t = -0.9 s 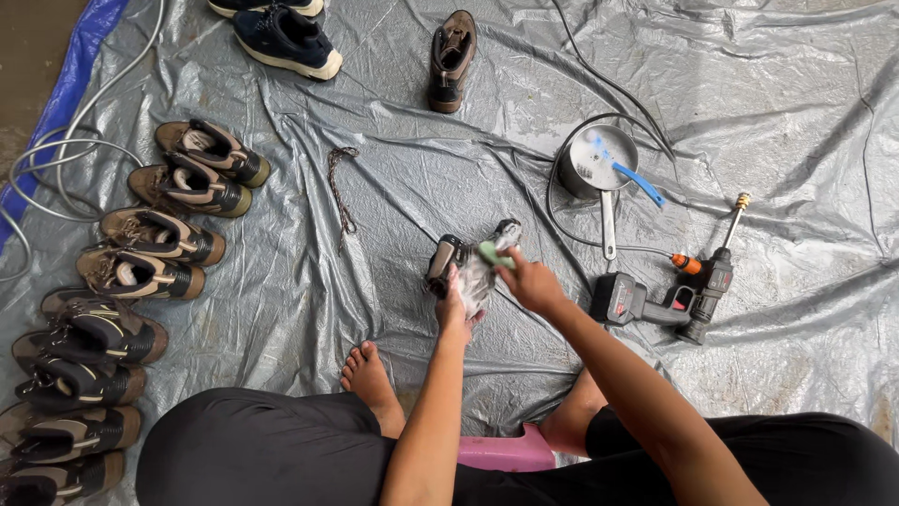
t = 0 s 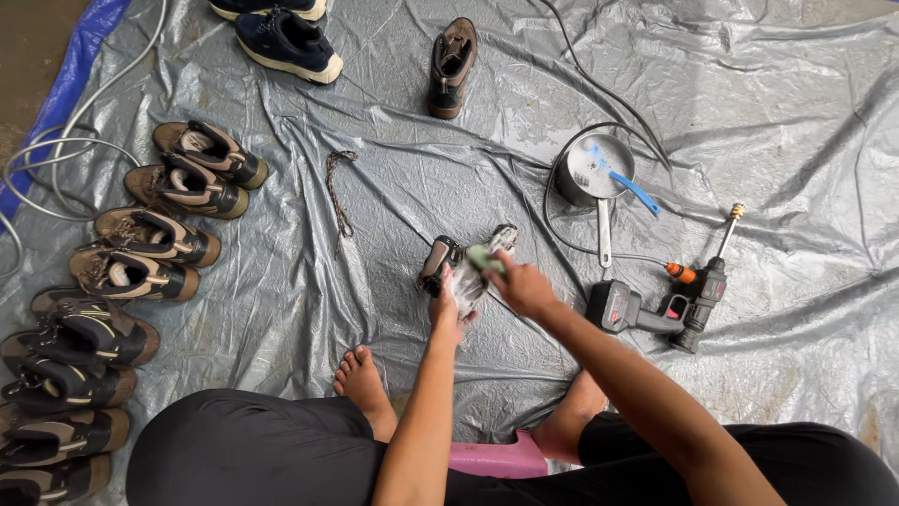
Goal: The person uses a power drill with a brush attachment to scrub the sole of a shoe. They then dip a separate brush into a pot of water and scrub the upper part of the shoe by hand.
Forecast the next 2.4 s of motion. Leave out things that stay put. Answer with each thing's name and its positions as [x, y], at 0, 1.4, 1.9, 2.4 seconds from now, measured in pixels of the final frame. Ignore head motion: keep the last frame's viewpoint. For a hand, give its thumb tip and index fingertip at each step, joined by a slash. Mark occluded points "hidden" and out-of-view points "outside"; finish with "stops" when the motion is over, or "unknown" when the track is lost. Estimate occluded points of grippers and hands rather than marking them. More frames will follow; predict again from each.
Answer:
light green scrub brush: [485, 260] [503, 254] [455, 309] [498, 266]
right hand: [488, 278]/[491, 266] [498, 277]/[503, 262] [470, 316]/[473, 298] [494, 293]/[498, 278]

